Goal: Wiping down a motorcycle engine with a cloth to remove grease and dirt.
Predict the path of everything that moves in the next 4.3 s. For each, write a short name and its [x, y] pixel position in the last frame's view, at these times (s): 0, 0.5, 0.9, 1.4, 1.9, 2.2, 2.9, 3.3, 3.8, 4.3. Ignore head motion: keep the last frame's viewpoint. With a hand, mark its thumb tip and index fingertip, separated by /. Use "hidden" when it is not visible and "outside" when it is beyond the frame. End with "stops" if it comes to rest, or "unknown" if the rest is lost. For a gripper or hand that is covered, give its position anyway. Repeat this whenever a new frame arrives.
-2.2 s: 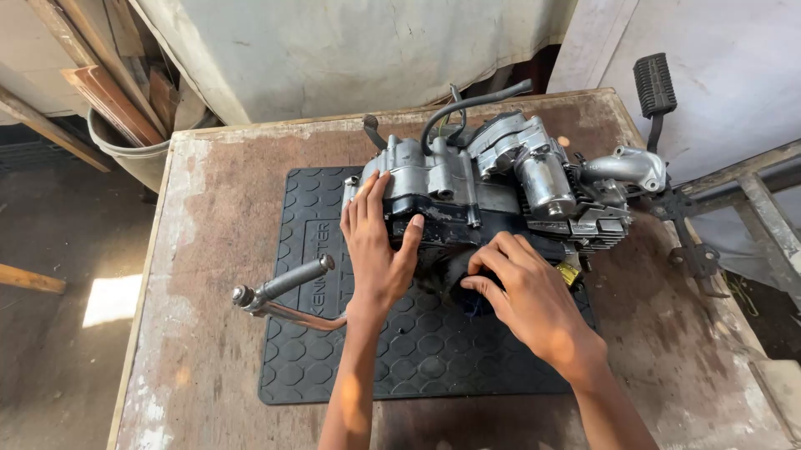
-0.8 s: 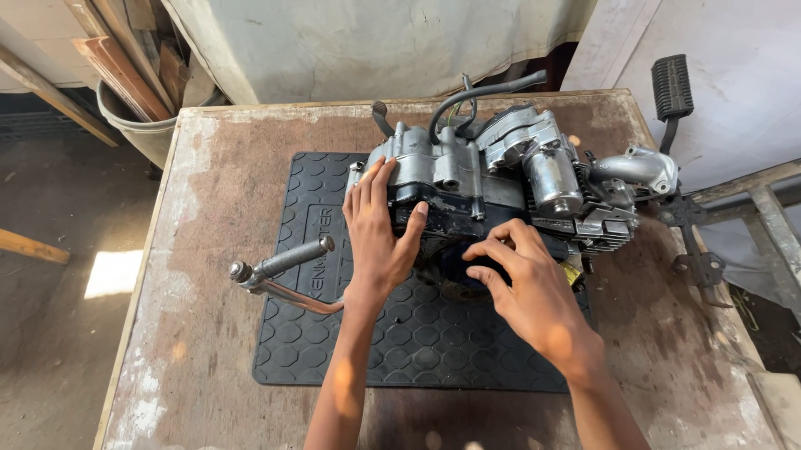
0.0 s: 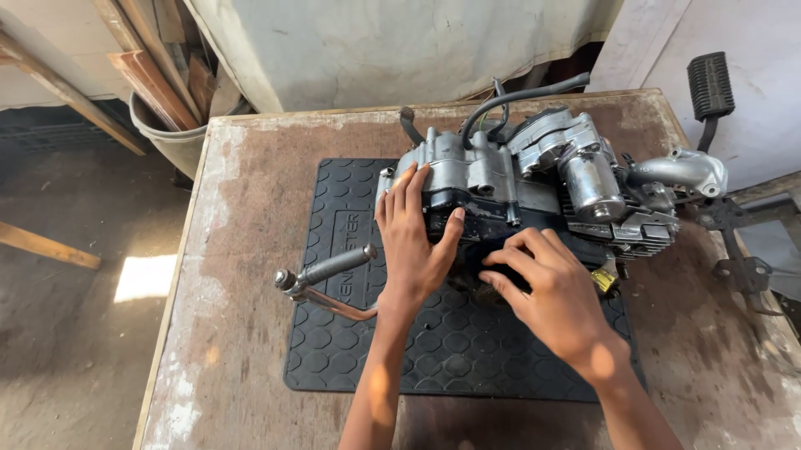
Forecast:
dark blue cloth: [483, 260] [495, 250] [507, 249] [514, 250] [526, 252] [542, 251] [521, 248] [514, 243] [512, 235] [506, 245]
left hand: [464, 211]/[430, 166] [463, 213]/[427, 168] [463, 214]/[430, 168] [466, 214]/[430, 165] [465, 211]/[431, 164] [464, 211]/[431, 165] [460, 209]/[431, 164] [461, 209]/[431, 165] [447, 205]/[427, 163] [452, 205]/[427, 165]
right hand: [487, 275]/[491, 266] [499, 273]/[493, 260] [513, 279]/[505, 264] [497, 263]/[502, 219] [517, 268]/[517, 245] [535, 266]/[537, 250] [515, 259]/[513, 240] [510, 257]/[508, 235] [499, 250]/[515, 199] [492, 254]/[511, 198]

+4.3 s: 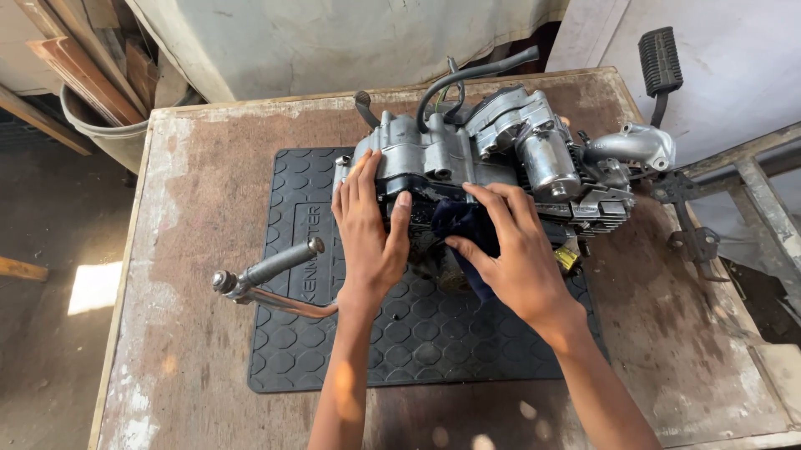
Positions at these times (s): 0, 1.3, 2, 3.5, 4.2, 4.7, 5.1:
dark blue cloth: [464, 234] [458, 244] [463, 243] [464, 239] [449, 249] [450, 245] [449, 242]
right hand: [451, 243]/[467, 185] [439, 259]/[467, 200] [450, 248]/[464, 190] [445, 250]/[462, 188] [429, 259]/[459, 191] [433, 256]/[458, 191] [434, 254]/[458, 192]

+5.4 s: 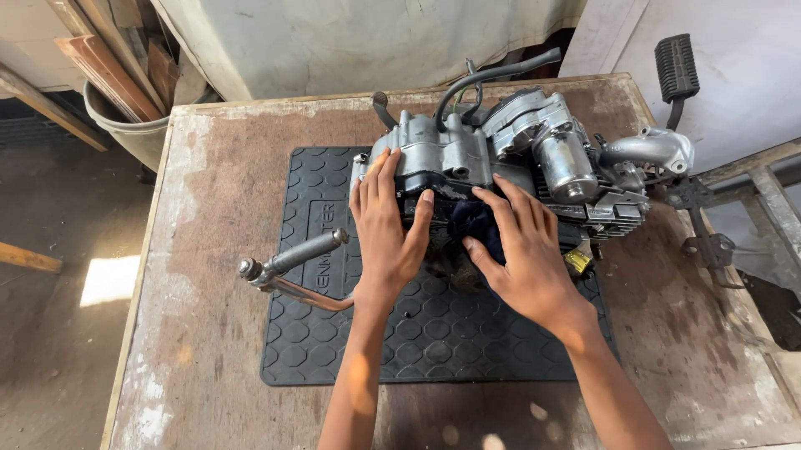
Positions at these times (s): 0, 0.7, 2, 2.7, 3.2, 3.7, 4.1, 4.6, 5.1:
dark blue cloth: [474, 226] [461, 241] [469, 231] [496, 221] [504, 236] [506, 243] [511, 248] [503, 247] [492, 254]
left hand: [432, 193]/[400, 153] [421, 191]/[400, 154] [415, 189]/[399, 153] [409, 187]/[399, 152] stops
right hand: [467, 241]/[474, 189] [447, 254]/[474, 191] [457, 244]/[473, 195] [498, 230]/[491, 193] [512, 252]/[510, 199] [515, 258]/[512, 205] [518, 256]/[513, 242] [515, 255]/[521, 247] [512, 279]/[498, 262]

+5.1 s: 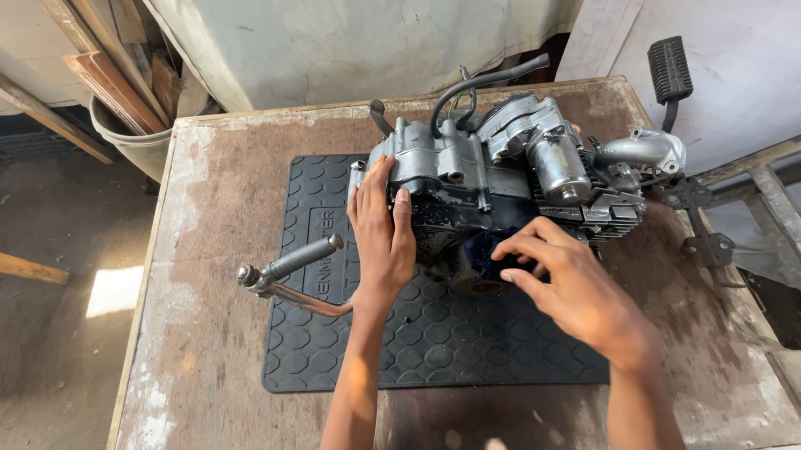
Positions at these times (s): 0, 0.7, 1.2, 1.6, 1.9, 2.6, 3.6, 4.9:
dark blue cloth: [489, 252] [475, 243] [450, 249] [468, 247] [449, 257] [478, 250] [470, 258] [476, 255]
right hand: [510, 276]/[496, 260] [485, 257]/[476, 253] [461, 265]/[452, 261] [496, 285]/[474, 258] [463, 325]/[444, 282] [512, 307]/[481, 262] [514, 309]/[477, 265] [519, 293]/[488, 255]

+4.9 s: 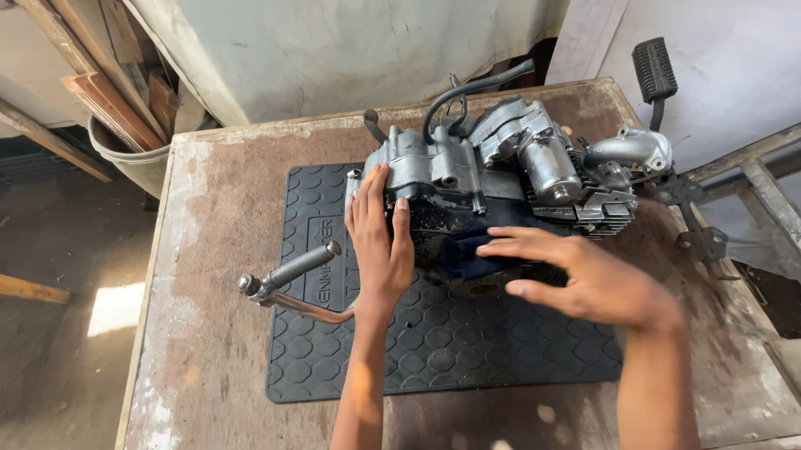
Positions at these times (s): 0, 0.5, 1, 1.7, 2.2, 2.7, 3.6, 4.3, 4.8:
dark blue cloth: [469, 256] [478, 243] [493, 241] [460, 249] [467, 241] [473, 245] [458, 251] [463, 258] [468, 257]
right hand: [513, 292]/[481, 256] [508, 316]/[484, 270] [507, 287]/[491, 240] [464, 277]/[458, 268] [473, 261]/[469, 253] [480, 263]/[476, 256] [456, 299]/[443, 268] [487, 298]/[473, 271] [492, 293]/[479, 266]

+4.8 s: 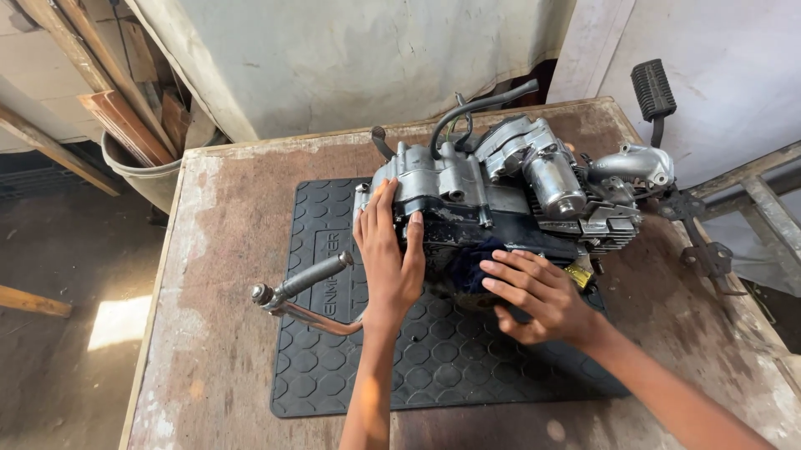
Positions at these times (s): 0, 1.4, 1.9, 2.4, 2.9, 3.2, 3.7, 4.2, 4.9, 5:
dark blue cloth: [472, 271] [465, 267] [471, 267] [474, 265] [467, 268] [469, 263] [466, 274] [461, 275] [470, 266] [491, 263]
right hand: [495, 307]/[483, 280] [502, 311]/[481, 285] [508, 300]/[487, 280] [512, 296]/[488, 277] [509, 302]/[483, 281] [504, 299]/[481, 274] [501, 310]/[478, 291] [484, 289]/[475, 282] [502, 269]/[479, 263] [471, 305]/[454, 283]

